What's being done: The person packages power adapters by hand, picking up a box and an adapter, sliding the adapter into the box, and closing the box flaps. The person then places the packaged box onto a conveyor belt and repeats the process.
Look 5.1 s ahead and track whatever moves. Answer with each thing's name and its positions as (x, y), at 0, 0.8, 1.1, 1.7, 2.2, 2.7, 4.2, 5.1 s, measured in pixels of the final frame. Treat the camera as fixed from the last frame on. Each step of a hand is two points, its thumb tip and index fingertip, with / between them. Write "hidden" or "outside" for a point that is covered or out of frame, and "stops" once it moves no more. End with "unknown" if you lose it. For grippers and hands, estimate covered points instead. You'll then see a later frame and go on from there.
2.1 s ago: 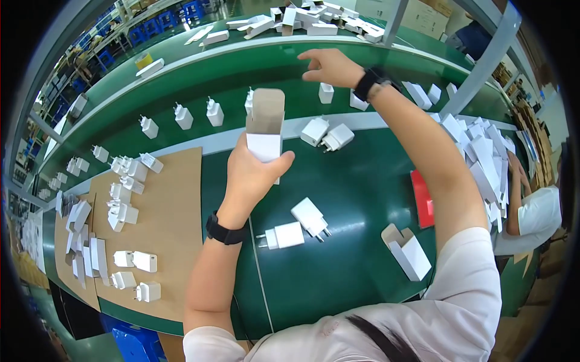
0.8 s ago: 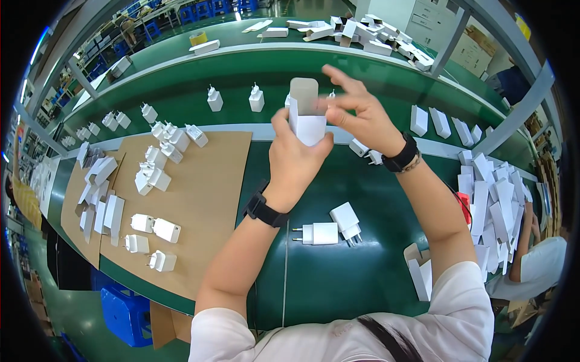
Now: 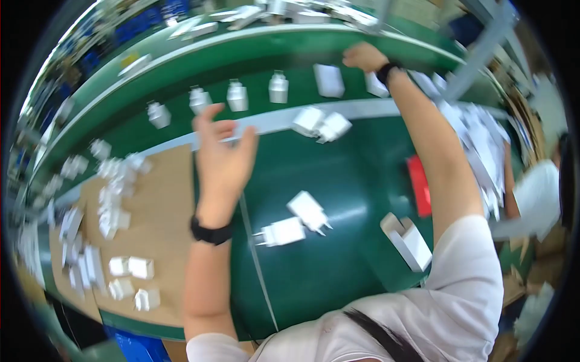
white cardboard box: hidden (348, 72) (249, 136) (252, 117) (256, 122) (299, 77) hidden (370, 78)
white power adapter: (278, 88) (278, 88) (278, 88) (307, 43) (256, 85) hidden hidden hidden
white power adapter: (237, 97) (237, 97) (237, 97) (237, 97) (237, 97) (237, 97) (310, 90) (262, 88)
left hand: (259, 125)/(226, 101) (301, 130)/(309, 133) (266, 140)/(270, 130) (277, 144)/(237, 123) (277, 141)/(235, 116) (293, 141)/(234, 107) (263, 132)/(248, 119) (266, 146)/(224, 108)
right hand: (363, 66)/(364, 60) (360, 89)/(370, 53) (297, 137)/(276, 113) (308, 28)/(302, 28) (266, 85)/(274, 72) (304, 62)/(303, 42) (316, 83)/(309, 80) (256, 87)/(261, 67)

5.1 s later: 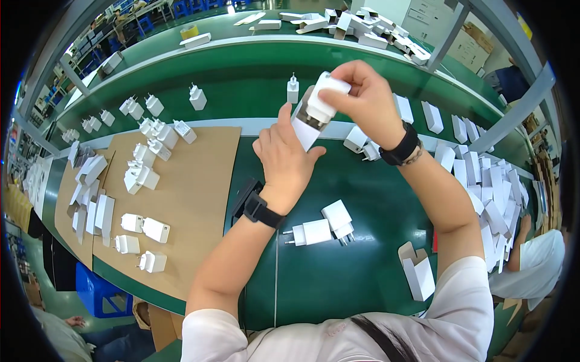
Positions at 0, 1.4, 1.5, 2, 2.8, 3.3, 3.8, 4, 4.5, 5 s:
white cardboard box: (307, 125) (430, 110) stops
white cardboard box: hidden (445, 159) (450, 160) (313, 136) (337, 137) (327, 132) (327, 128) (322, 134) (330, 133) (410, 92)
white power adapter: (293, 92) (293, 92) (293, 92) (293, 92) (366, 71) (355, 93) (339, 113) (319, 114) (324, 126) hidden
left hand: (313, 149)/(289, 103) (344, 168)/(336, 144) (351, 168)/(344, 143) (319, 128)/(330, 131) (345, 160)/(329, 128) (343, 157)/(317, 119) (337, 158)/(314, 118) (334, 154)/(312, 120) (336, 149)/(315, 118) (324, 139)/(299, 108)
right hand: (324, 94)/(332, 77) (427, 149)/(438, 143) (432, 155)/(441, 137) (320, 178)/(302, 123) (371, 62)/(371, 53) (359, 96)/(367, 76) (332, 134)/(342, 114) (336, 122)/(329, 101) (338, 133)/(330, 127) (393, 79)/(395, 69)

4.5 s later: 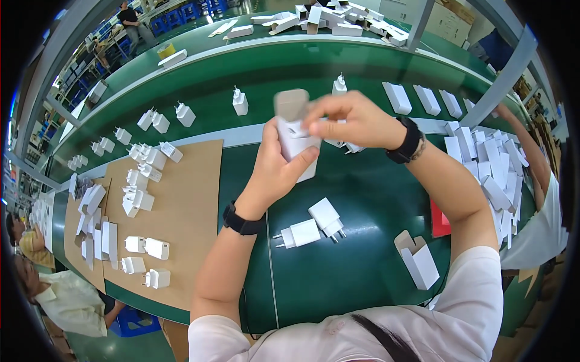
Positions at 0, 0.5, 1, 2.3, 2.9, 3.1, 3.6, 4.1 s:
white cardboard box: (298, 138) (382, 82) (382, 96) stops
white cardboard box: hidden hidden hidden (275, 128) (274, 131) (269, 132) (349, 79) (396, 91)
white power adapter: (339, 87) (339, 87) (339, 87) hidden (286, 101) (277, 118) hidden hidden
left hand: (316, 149)/(295, 121) (305, 140)/(280, 112) (292, 133)/(276, 114) (300, 142)/(285, 127) (295, 150)/(257, 122) (295, 148)/(250, 121) (316, 171)/(289, 126) (301, 165)/(290, 145)
right hand: (314, 134)/(308, 128) (376, 67)/(378, 57) (437, 121)/(441, 112) (373, 94)/(369, 89) (293, 110)/(288, 78) (290, 124)/(285, 100) (351, 69)/(353, 59) (443, 139)/(442, 122)

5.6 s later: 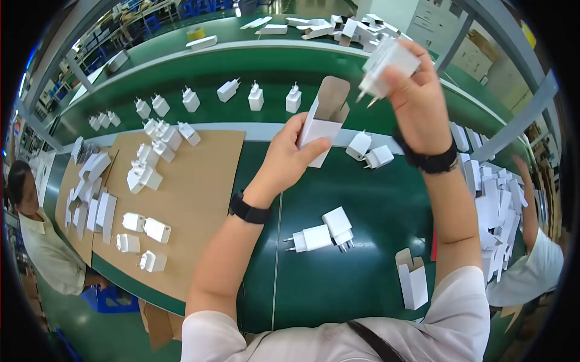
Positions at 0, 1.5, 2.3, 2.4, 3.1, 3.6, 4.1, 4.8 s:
white cardboard box: (324, 122) (395, 118) stops
white cardboard box: hidden hidden (338, 166) (289, 136) (273, 133) (282, 132) (273, 128) (341, 101)
white cardboard box: hidden hidden (364, 200) (372, 192) (357, 202) stops
white power adapter: (293, 100) (293, 100) (293, 100) (293, 100) (318, 92) (293, 110) (277, 112) hidden
left hand: (332, 145)/(319, 119) (340, 162)/(335, 145) (330, 158)/(331, 155) (298, 138)/(295, 129) (297, 148)/(268, 116) (309, 152)/(272, 113) (306, 139)/(262, 107) (323, 163)/(291, 117)
right hand: (391, 71)/(391, 43) (467, 166)/(475, 145) (361, 206)/(349, 208) (365, 223)/(351, 221) (331, 96)/(328, 86) (323, 106)/(325, 89) (302, 124)/(297, 93) (351, 88)/(362, 61)

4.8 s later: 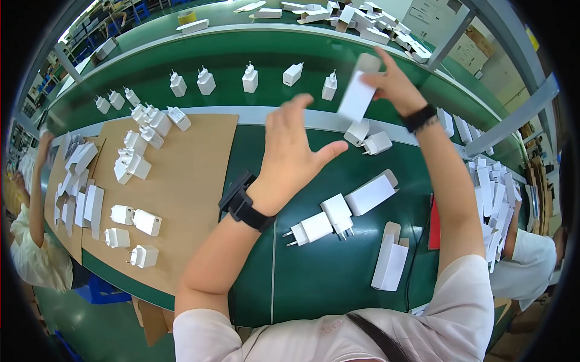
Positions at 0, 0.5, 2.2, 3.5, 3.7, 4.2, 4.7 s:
white cardboard box: (359, 89) (405, 100) stops
white cardboard box: (390, 259) (390, 259) (367, 152) (316, 119) (361, 87) (414, 104) (414, 104)
white cardboard box: (372, 193) (372, 193) (372, 193) (372, 193) (372, 193) (372, 193) (340, 134)
left hand: (339, 149)/(309, 101) (327, 157)/(317, 137) (378, 197)/(357, 136) (331, 147)/(304, 115) (325, 149)/(298, 114) (312, 145)/(299, 123) (345, 178)/(341, 143)
right hand: (364, 76)/(374, 51) (397, 140)/(396, 130) (375, 158)/(380, 152) (319, 145)/(318, 84) (365, 78)/(373, 54) (378, 161)/(368, 146) (343, 157)/(314, 148)

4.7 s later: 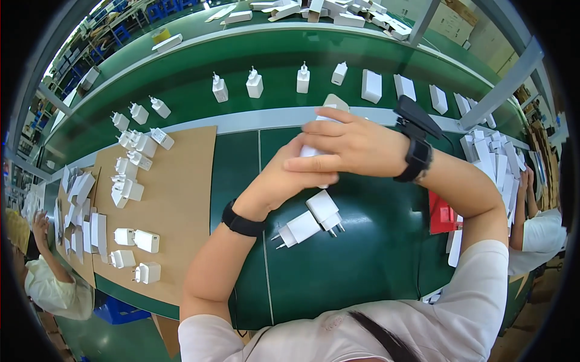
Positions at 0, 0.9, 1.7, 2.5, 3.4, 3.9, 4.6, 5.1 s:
white cardboard box: (324, 131) (295, 114) (312, 111) (367, 83) (367, 83) (367, 83) (367, 83) hidden
white cardboard box: hidden hidden hidden hidden (283, 131) (254, 109) (282, 115) (364, 80)
white power adapter: (303, 80) (303, 80) (303, 80) (303, 80) (303, 80) (334, 65) hidden hidden
left hand: (338, 176)/(330, 140) (301, 147)/(284, 122) (315, 151)/(299, 121) (278, 140)/(269, 124) (280, 118)/(303, 120) (275, 132)/(245, 117) (309, 145)/(269, 111) (293, 137)/(268, 112)
right hand: (333, 154)/(301, 151) (341, 96)/(327, 71) (323, 110)/(318, 62) (477, 134)/(480, 125) (313, 180)/(288, 161) (343, 69)/(342, 65) (291, 139)/(278, 70) (365, 64)/(366, 58)

